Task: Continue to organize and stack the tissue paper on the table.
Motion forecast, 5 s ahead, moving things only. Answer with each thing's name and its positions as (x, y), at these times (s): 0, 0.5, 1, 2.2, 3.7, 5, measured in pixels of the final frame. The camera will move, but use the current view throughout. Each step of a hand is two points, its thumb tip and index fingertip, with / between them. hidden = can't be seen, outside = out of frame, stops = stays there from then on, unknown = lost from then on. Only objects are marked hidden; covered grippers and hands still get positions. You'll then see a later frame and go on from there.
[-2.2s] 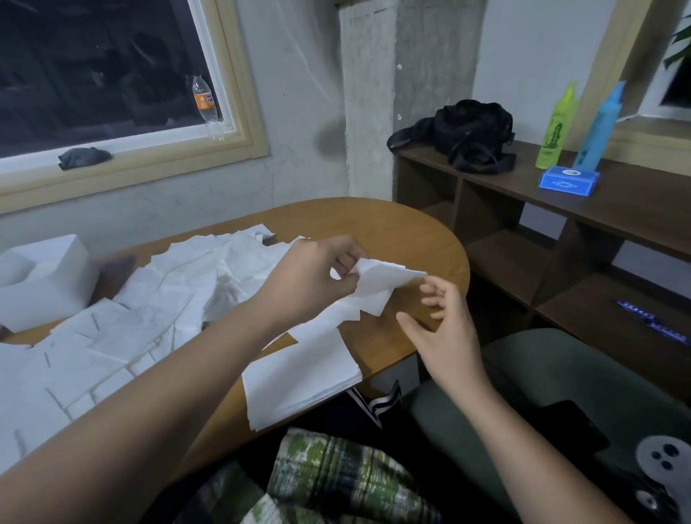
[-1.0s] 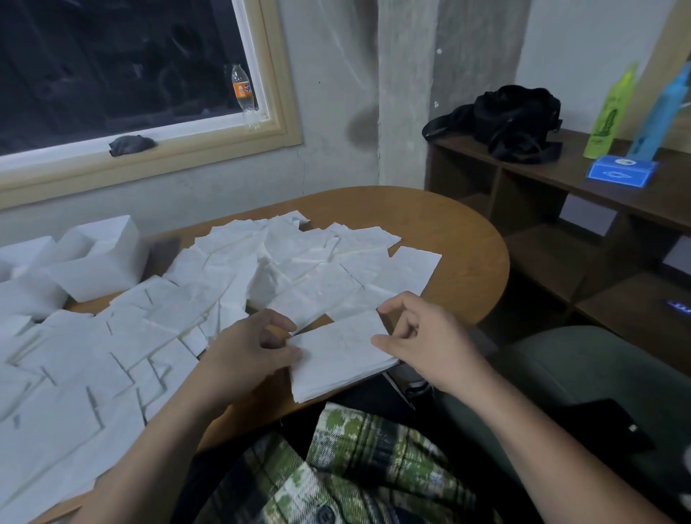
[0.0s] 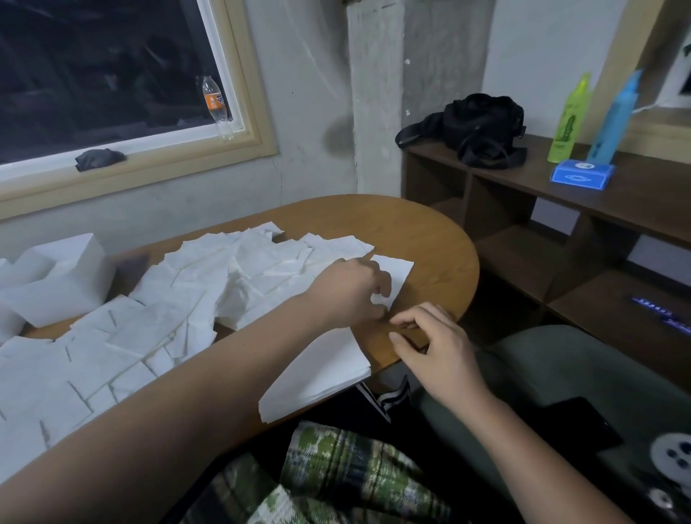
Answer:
white tissue sheet: (391, 278) (393, 273) (374, 278) (297, 369) stops
left hand: (386, 305)/(387, 291) (377, 293)/(385, 273) (342, 272)/(347, 247) (252, 358)/(249, 332) (250, 298)/(253, 296) (277, 296)/(261, 276)
right hand: (396, 338)/(395, 329) (397, 336)/(396, 328) (398, 298)/(421, 266) (347, 347)/(352, 329) (333, 324)/(339, 292) (303, 252)/(307, 258)

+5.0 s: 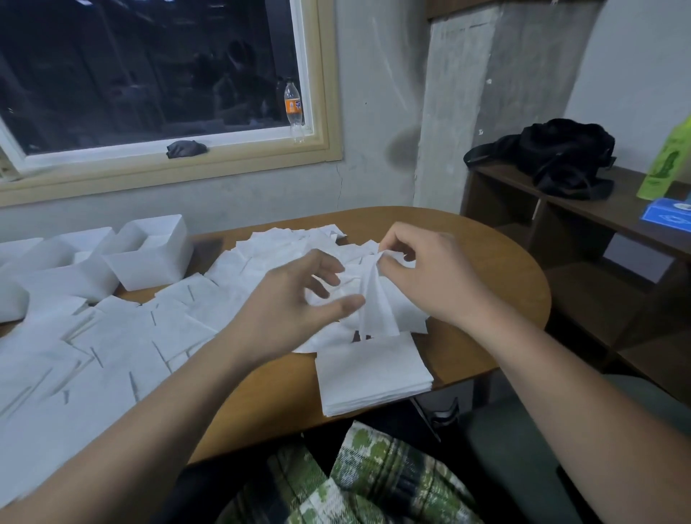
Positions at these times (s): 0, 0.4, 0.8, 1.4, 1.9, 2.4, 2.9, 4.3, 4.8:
white tissue sheet: (375, 297) (360, 293) (369, 310) (374, 366) (372, 368) (372, 368) (372, 368) hidden hidden
white tissue sheet: hidden hidden hidden (318, 334) (318, 334) (320, 332) (320, 290) (370, 367) (373, 368)
left hand: (359, 296)/(342, 275) (364, 317)/(359, 297) (330, 320)/(333, 320) (342, 384)/(321, 380) (303, 355)/(299, 335) (294, 342)/(295, 344) (298, 282)/(299, 281) (329, 346)/(322, 345) (360, 333)/(357, 318)
right hand: (384, 258)/(388, 265) (383, 272)/(387, 277) (407, 285)/(415, 291) (401, 333)/(407, 334) (414, 333)/(417, 330) (424, 333)/(424, 333) (388, 314)/(396, 293) (410, 364)/(418, 343) (423, 349)/(429, 341)

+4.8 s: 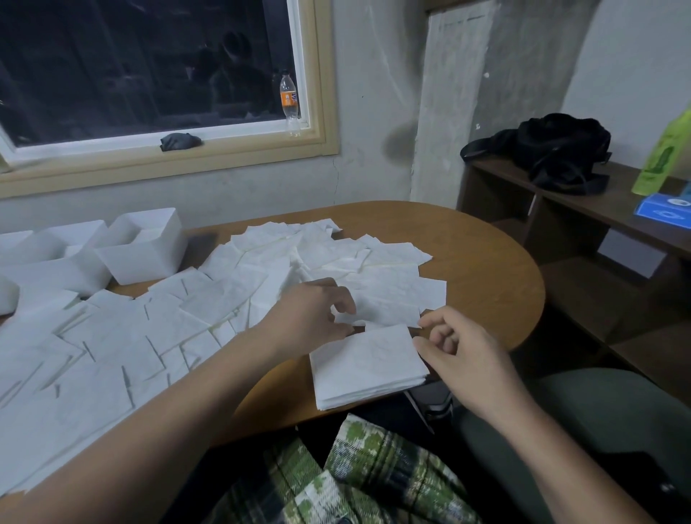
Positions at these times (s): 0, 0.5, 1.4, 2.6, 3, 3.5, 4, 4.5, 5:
white tissue sheet: (379, 304) (388, 291) (360, 267) (368, 361) stops
white tissue sheet: hidden hidden (360, 315) (360, 315) (360, 315) (363, 313) (362, 308) (369, 293) (374, 310)
left hand: (354, 327)/(352, 312) (353, 288)/(353, 288) (321, 243)/(319, 250) (314, 326)/(300, 341) (329, 300)/(330, 293) (331, 306)/(333, 303) (334, 293)/(342, 291) (326, 281)/(331, 268) (343, 300)/(339, 292)
right hand: (417, 343)/(423, 335) (395, 325)/(407, 304) (395, 276)/(393, 283) (398, 322)/(402, 316) (401, 322)/(404, 319) (404, 321)/(405, 317) (388, 299)/(401, 277) (395, 276)/(404, 286) (398, 283)/(405, 292)

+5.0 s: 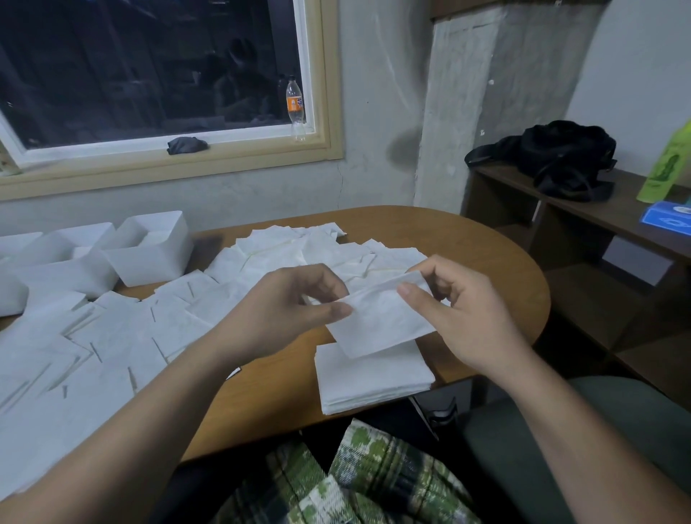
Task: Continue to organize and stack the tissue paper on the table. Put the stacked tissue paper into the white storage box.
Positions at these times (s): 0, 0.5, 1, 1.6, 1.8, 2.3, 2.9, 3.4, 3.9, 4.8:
stack of white tissues: (374, 377) (374, 377) (374, 370) (366, 355) (356, 328) (356, 336) (354, 332) (353, 332) (354, 330) (203, 242)
white tissue sheet: (381, 316) (371, 351) (372, 356) hidden hidden hidden hidden hidden hidden hidden
left hand: (349, 305)/(345, 297) (342, 324)/(345, 330) (350, 357)/(343, 346) (346, 347)/(338, 320) (331, 331)/(324, 307) (341, 302)/(332, 302) (321, 292)/(326, 296) (305, 288)/(328, 297) (333, 320)/(320, 286) (168, 254)/(163, 250)
right hand: (405, 289)/(411, 297) (400, 332)/(411, 332) (407, 341)/(420, 345) (385, 352)/(394, 315) (379, 329)/(384, 291) (363, 330)/(384, 285) (380, 295)/(382, 287) (388, 289)/(380, 296) (374, 334)/(386, 287) (218, 220)/(217, 211)

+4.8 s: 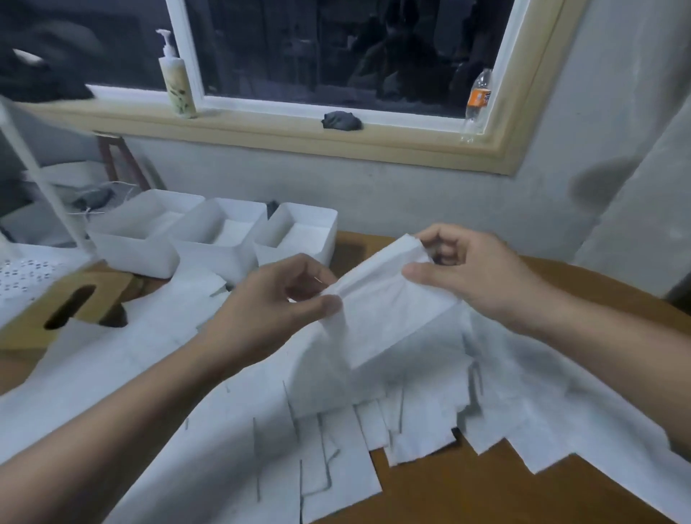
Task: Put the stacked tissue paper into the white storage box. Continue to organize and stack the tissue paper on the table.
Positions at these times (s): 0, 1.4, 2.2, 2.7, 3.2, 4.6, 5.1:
stack of white tissues: (387, 300) (309, 236) (305, 232) stops
white tissue sheet: (622, 426) (622, 426) (622, 426) (622, 426) (622, 426) (533, 510) outside
white tissue sheet: hidden hidden hidden hidden (617, 390) (617, 390) (645, 442)
left hand: (337, 301)/(332, 292) (306, 249)/(322, 222) (313, 239)/(320, 217) (397, 310)/(403, 279) (493, 429)/(497, 395) outside outside
right hand: (409, 271)/(410, 258) (319, 214)/(316, 202) (336, 234)/(334, 215) (433, 325)/(425, 280) (546, 479)/(530, 422) (646, 486)/(632, 462) (653, 495)/(665, 510)

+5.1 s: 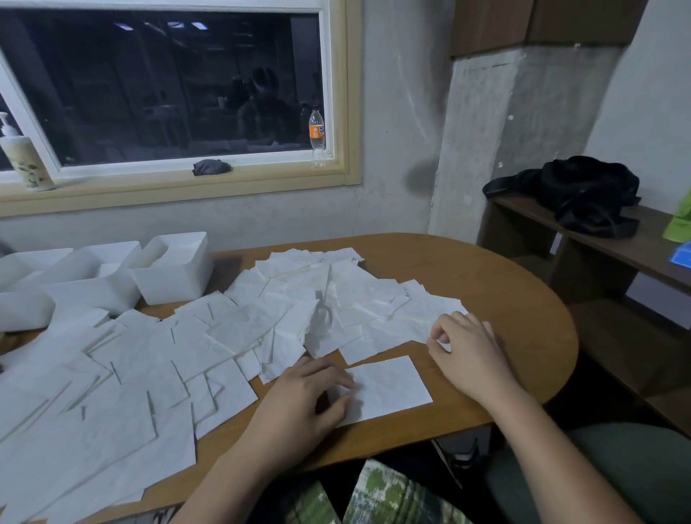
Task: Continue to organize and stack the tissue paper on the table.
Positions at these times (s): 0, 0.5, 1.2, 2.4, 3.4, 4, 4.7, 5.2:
white tissue sheet: (432, 316) (433, 322) (414, 326) (379, 382) (378, 389) stops
white tissue sheet: hidden hidden hidden (445, 320) (445, 320) (440, 315) (434, 325) (402, 347)
left hand: (349, 394)/(356, 386) (347, 387)/(353, 383) (397, 323)/(400, 314) (350, 364)/(348, 364) (415, 321)/(415, 307) (404, 316)/(397, 322) (413, 328)/(410, 313) (369, 324)/(367, 327)
right hand: (432, 339)/(437, 344) (433, 352)/(436, 351) (441, 340)/(446, 342) (412, 370)/(412, 341) (428, 345)/(430, 352) (442, 336)/(444, 344) (455, 321)/(456, 328) (425, 342)/(426, 332)

